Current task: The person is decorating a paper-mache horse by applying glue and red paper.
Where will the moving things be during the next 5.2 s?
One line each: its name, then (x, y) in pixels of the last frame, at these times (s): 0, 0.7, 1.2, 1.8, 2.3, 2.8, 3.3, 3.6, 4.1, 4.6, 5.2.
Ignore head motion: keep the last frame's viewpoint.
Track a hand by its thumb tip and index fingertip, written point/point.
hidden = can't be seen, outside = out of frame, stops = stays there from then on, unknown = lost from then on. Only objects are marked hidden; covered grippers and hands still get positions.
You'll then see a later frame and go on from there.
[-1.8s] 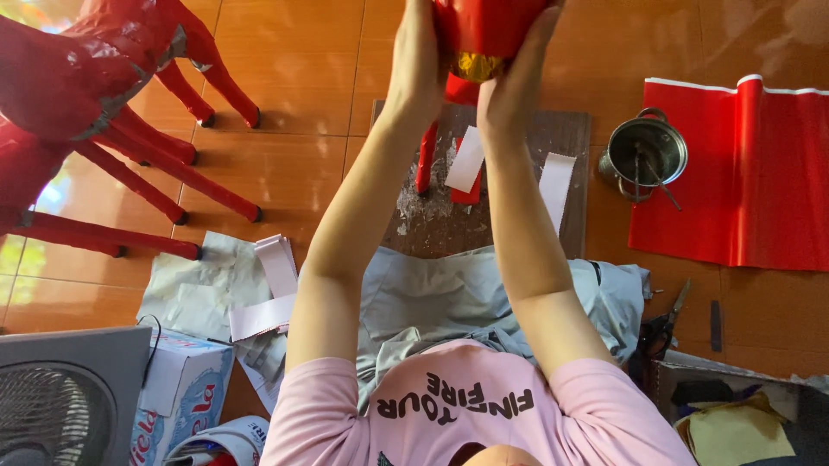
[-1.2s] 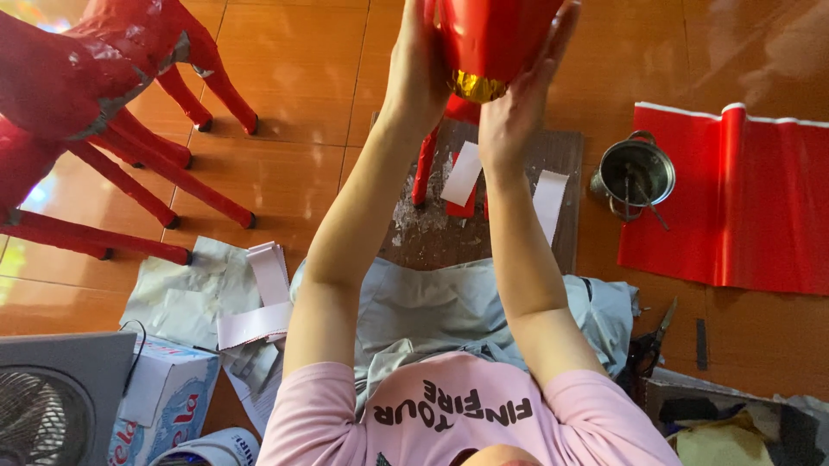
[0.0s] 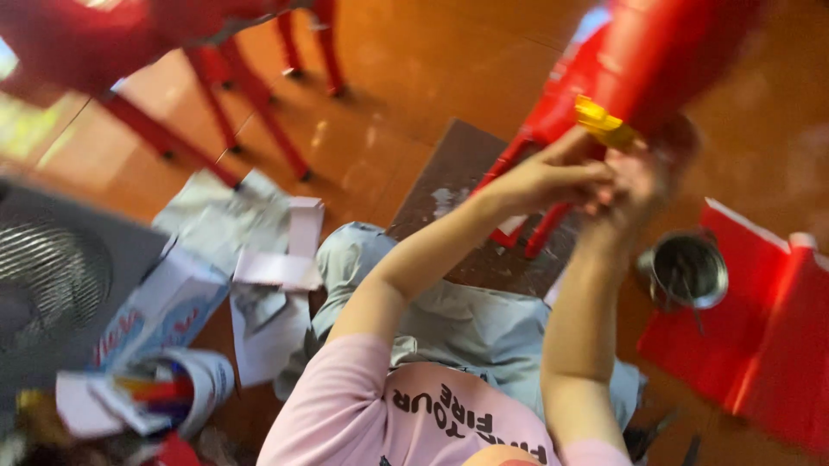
red paper-mache horse with gold muzzle: (602, 91) (595, 78) (596, 79) (595, 100) (600, 105) (589, 106) (589, 106) (586, 100) (569, 90) (590, 175) (594, 176)
left hand: (598, 169)/(622, 133) (611, 159)/(637, 136) (606, 166)/(628, 129) (556, 168)/(587, 129) (551, 163)/(591, 126) (531, 158)/(547, 133) (558, 209)/(552, 165) (607, 174)/(594, 150) (576, 165)/(564, 138) (509, 210)/(526, 191) (507, 204)/(521, 191)
right hand: (652, 146)/(632, 142) (658, 135)/(662, 108) (650, 139)/(667, 115) (614, 147)/(656, 122) (611, 129)/(693, 112) (610, 182)/(637, 162) (613, 333)/(597, 341) (602, 342)/(592, 345) (601, 333)/(593, 338) (572, 295)/(630, 272) (571, 280)/(595, 273)

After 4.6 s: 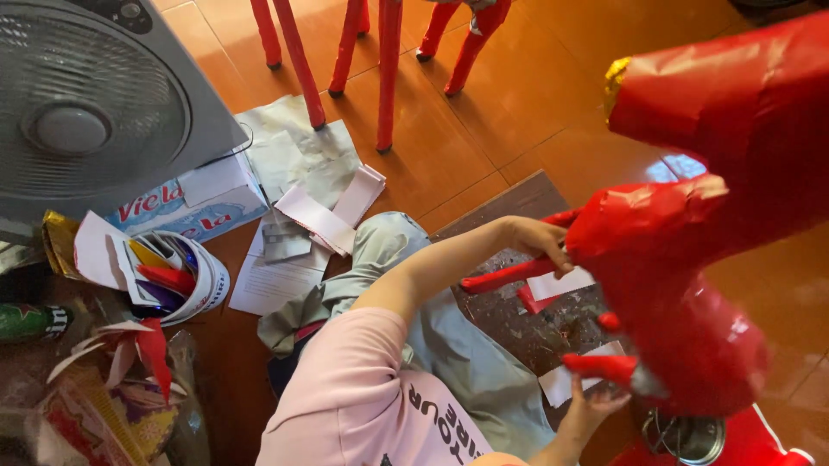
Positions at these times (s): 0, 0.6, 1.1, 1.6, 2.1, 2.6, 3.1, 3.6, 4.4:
left hand: (570, 268)/(589, 261) (569, 263)/(582, 259) (518, 284)/(526, 260) (521, 274)/(521, 262) stops
right hand: (573, 373)/(632, 382) (573, 360)/(595, 366) (570, 362)/(595, 371) (572, 358)/(594, 365) (552, 375)/(564, 381) (548, 384)/(552, 387) stops

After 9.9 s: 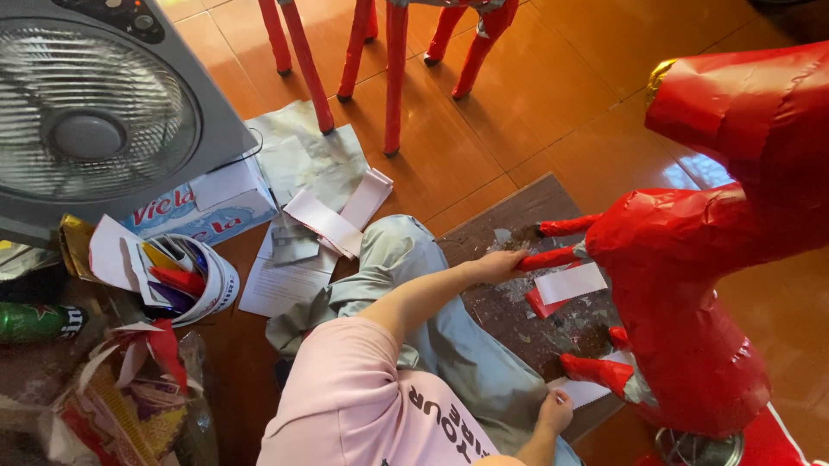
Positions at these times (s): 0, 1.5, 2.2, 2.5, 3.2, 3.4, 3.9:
left hand: (527, 277)/(528, 261) (529, 278)/(528, 263) (527, 277)/(527, 263) (526, 276)/(525, 262) (447, 396)/(450, 396) (449, 394)/(452, 393) (487, 355)/(485, 353)
right hand: (554, 388)/(558, 390) (556, 388)/(559, 390) (552, 388)/(555, 389) (552, 387)/(555, 388) (550, 380)/(554, 381) (552, 377)/(554, 379) (561, 377)/(564, 374)

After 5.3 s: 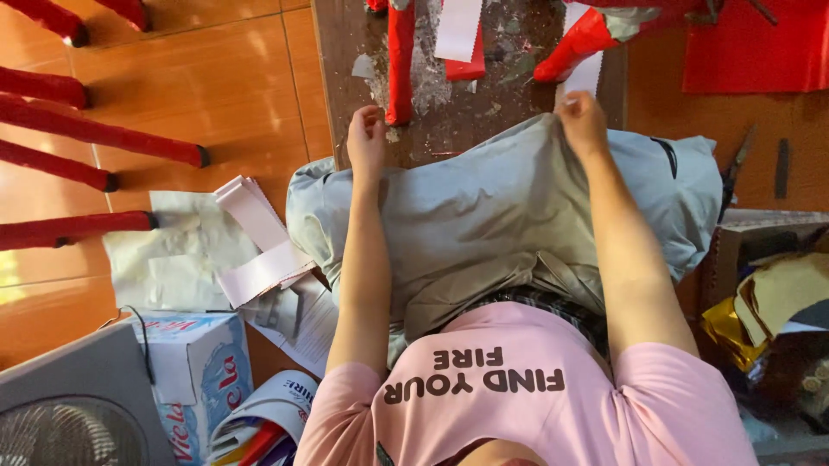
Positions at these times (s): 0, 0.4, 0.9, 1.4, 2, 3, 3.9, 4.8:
red paper-mache horse with gold muzzle: (557, 16) (540, 6) outside (526, 4) outside (536, 15) (531, 7) outside
left hand: (377, 120)/(372, 106) (360, 47)/(344, 15) outside unknown
right hand: (561, 103)/(569, 93) (561, 73)/(587, 43) (551, 72)/(552, 76) (549, 73)/(551, 70) (540, 79)/(542, 71) (541, 70)/(545, 69) (549, 96)/(578, 55) (548, 76)/(563, 59)

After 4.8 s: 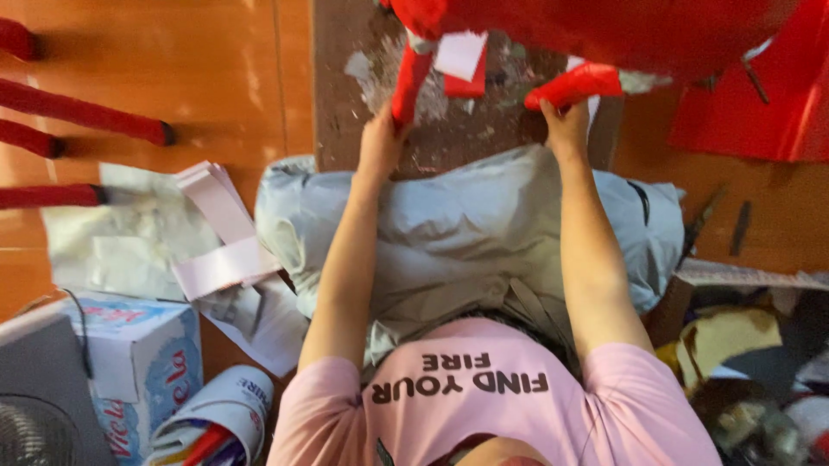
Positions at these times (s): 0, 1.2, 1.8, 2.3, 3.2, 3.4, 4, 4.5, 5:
red paper-mache horse with gold muzzle: (570, 26) hidden (391, 71) stops
short white-backed paper strip: (460, 54) (460, 54) (460, 54) (460, 54) (460, 54) (460, 54) (463, 23) (470, 127) (442, 167)
left hand: (411, 119)/(400, 101) (340, 68)/(324, 58) (358, 75)/(354, 68) (270, 143)/(263, 136) (253, 155)/(248, 147) (361, 120)/(359, 106) (397, 135)/(394, 125) (413, 157)/(418, 159) (418, 169)/(429, 154)

